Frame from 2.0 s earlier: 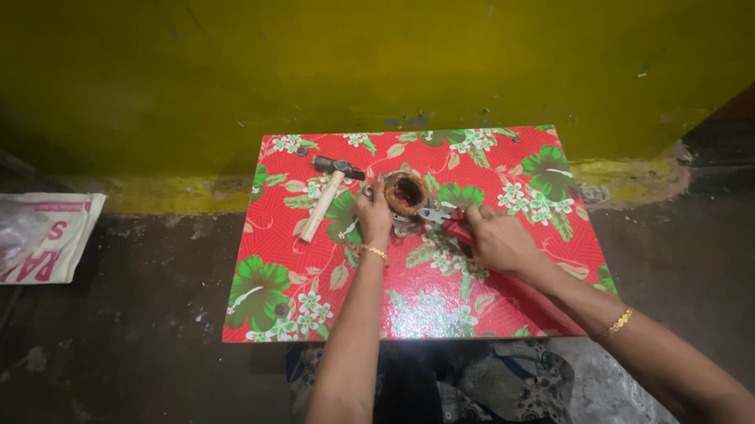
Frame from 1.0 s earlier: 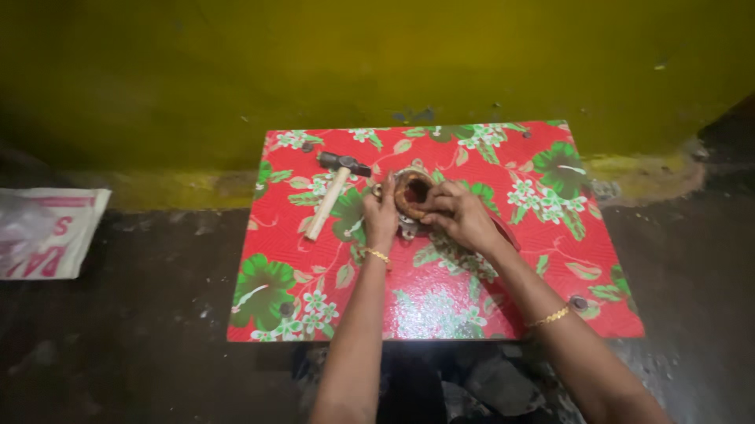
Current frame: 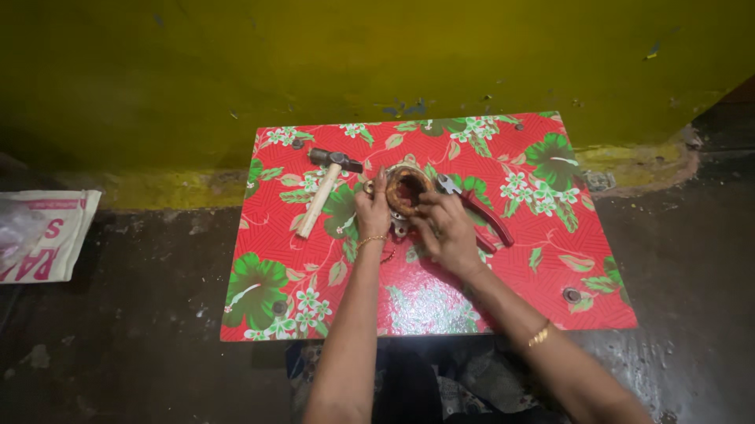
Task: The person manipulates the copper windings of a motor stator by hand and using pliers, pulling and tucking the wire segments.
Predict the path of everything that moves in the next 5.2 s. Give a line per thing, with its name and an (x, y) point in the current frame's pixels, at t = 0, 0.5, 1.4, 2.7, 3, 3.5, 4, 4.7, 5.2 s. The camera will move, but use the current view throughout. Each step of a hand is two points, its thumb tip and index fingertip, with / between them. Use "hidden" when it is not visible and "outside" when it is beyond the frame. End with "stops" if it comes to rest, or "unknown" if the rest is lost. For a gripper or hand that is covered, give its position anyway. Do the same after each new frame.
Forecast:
right hand: (417, 222)/(423, 212) (421, 212)/(427, 212) (416, 222)/(422, 206) (420, 216)/(423, 203) (422, 209)/(421, 205) (416, 204)/(408, 199) (419, 205)/(421, 203) (416, 214)/(429, 212) (422, 212)/(428, 211)

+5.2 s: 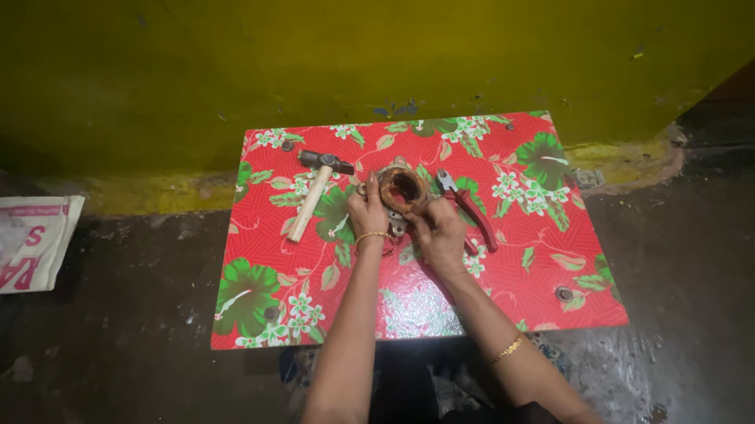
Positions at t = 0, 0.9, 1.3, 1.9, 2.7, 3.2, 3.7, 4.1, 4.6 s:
red-handled pliers: (465, 210) (465, 210) (455, 220) (452, 239) (446, 234) (447, 237) (449, 232) (456, 237) (464, 231)
left hand: (371, 175)/(378, 196) (371, 170)/(377, 189) (374, 169)/(381, 186) (374, 167)/(377, 182) (366, 176)/(372, 197) (359, 176)/(373, 196) (366, 178)/(376, 198) (376, 172)/(377, 184) (389, 160)/(386, 166)
right hand: (414, 215)/(420, 213) (426, 221)/(438, 208) (450, 229)/(466, 208) (470, 254)/(462, 230) (454, 259)/(455, 231) (455, 260)/(456, 234) (461, 256)/(460, 226) (471, 245)/(462, 228) (467, 248)/(464, 227)

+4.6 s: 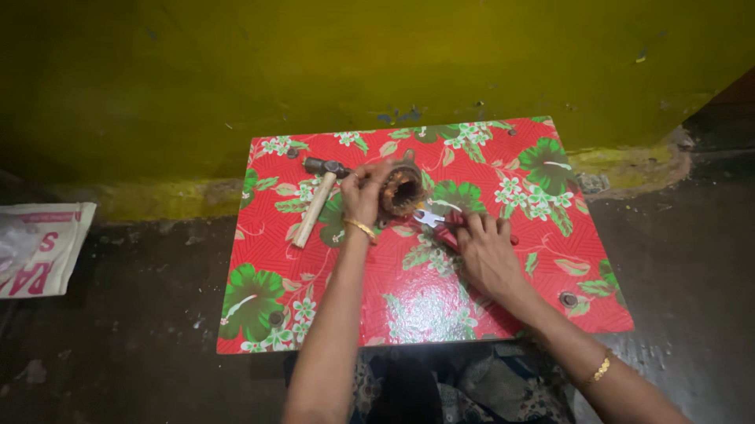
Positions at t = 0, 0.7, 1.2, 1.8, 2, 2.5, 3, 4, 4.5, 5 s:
motor stator with copper windings: (400, 191) (411, 195) (417, 198) (414, 198) (412, 195) (403, 199) (410, 192) (406, 193) (399, 191) (395, 193)
red-handled pliers: (449, 227) (452, 228) (453, 225) (449, 234) (447, 234) (453, 243) (451, 242) (442, 234) (433, 234) (448, 221)
left hand: (386, 164)/(384, 170) (419, 171)/(412, 172) (422, 176)/(420, 175) (414, 170)/(412, 171) (405, 173)/(404, 173) (388, 172)/(386, 177) (412, 169)/(402, 175) (399, 168)/(395, 171) (392, 164)/(388, 166) (385, 160)/(381, 163)
right hand: (465, 249)/(461, 228) (474, 254)/(470, 233) (472, 244)/(473, 233) (461, 256)/(458, 253) (459, 257)/(454, 253) (474, 266)/(462, 244) (467, 265)/(458, 239) (456, 256)/(447, 248) (447, 263)/(441, 251) (464, 250)/(445, 234)

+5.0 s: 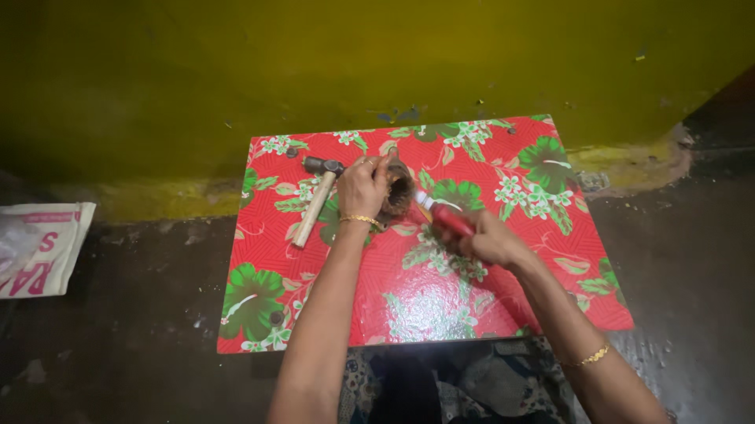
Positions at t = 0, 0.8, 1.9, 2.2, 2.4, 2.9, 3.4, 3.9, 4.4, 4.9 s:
motor stator with copper windings: (396, 191) (389, 191) stops
red-handled pliers: (449, 219) (437, 221) (438, 215) (444, 226) (442, 234) (435, 223) (432, 220) (424, 216) (450, 211) (438, 223)
left hand: (386, 158)/(383, 161) (388, 182)/(376, 168) (391, 189)/(377, 173) (381, 187)/(375, 176) (378, 185)/(365, 174) (378, 186)/(374, 179) (377, 185)/(372, 179) (391, 192)/(380, 183) (389, 194)/(374, 182) (388, 195)/(372, 183)
right hand: (465, 248)/(446, 232) (446, 243)/(444, 216) (455, 244)/(444, 235) (461, 250)/(456, 220) (460, 263)/(452, 228) (451, 250)/(442, 221) (454, 244)/(447, 222) (447, 235)/(440, 215) (454, 241)/(451, 215) (457, 258)/(452, 227)

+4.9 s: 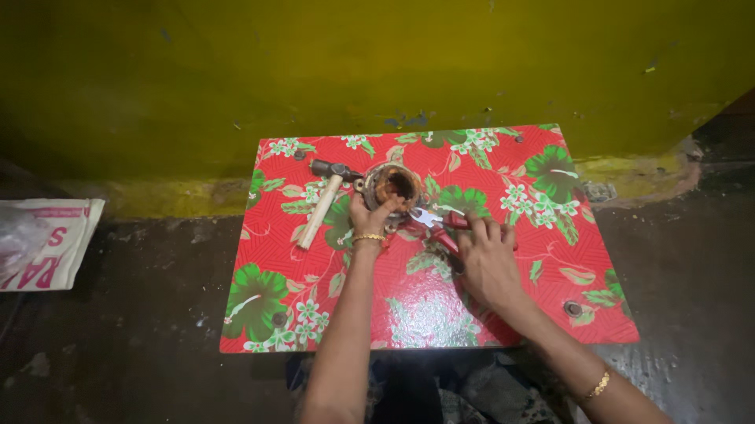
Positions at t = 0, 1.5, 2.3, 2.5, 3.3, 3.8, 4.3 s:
motor stator with copper windings: (392, 192) (398, 193) (397, 194) (398, 193) (404, 197) stops
red-handled pliers: (446, 228) (448, 226) (448, 230) (449, 230) (478, 221) stops
left hand: (396, 199)/(380, 186) (407, 205)/(391, 188) (405, 206)/(390, 188) (407, 206)/(391, 189) (404, 201)/(394, 190) stops
right hand: (464, 264)/(460, 232) (480, 253)/(473, 236) (478, 256)/(472, 236) (477, 257)/(469, 233) (415, 223)/(415, 202) (429, 228)/(417, 216) (427, 223)/(420, 214)

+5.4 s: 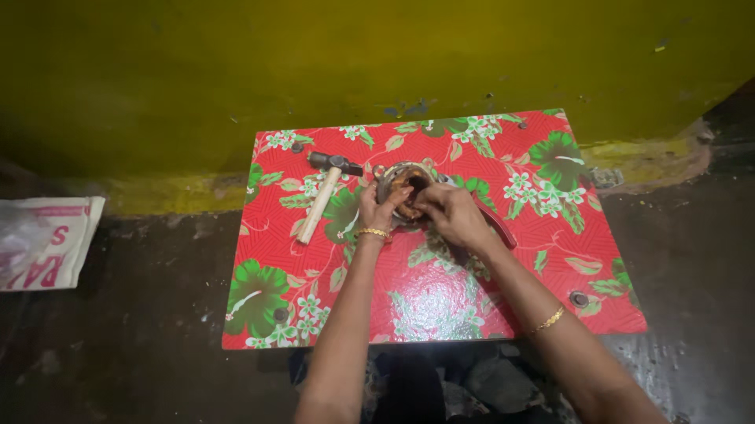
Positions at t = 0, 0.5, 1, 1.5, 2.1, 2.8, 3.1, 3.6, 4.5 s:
red-handled pliers: (487, 214) (487, 214) (487, 214) (487, 214) (487, 214) (487, 214) (487, 214) (487, 214) (456, 205)
left hand: (404, 191)/(397, 179) (404, 188)/(396, 180) (401, 186)/(399, 175) (401, 186)/(399, 177) (396, 185)/(398, 177) (393, 183)/(396, 174) stops
right hand: (423, 207)/(419, 203) (427, 218)/(420, 207) (425, 221)/(420, 205) (421, 215)/(420, 200) (419, 221)/(421, 204) (415, 216)/(419, 210) (418, 214)/(423, 210) (415, 208)/(420, 204) (449, 222)/(470, 193)

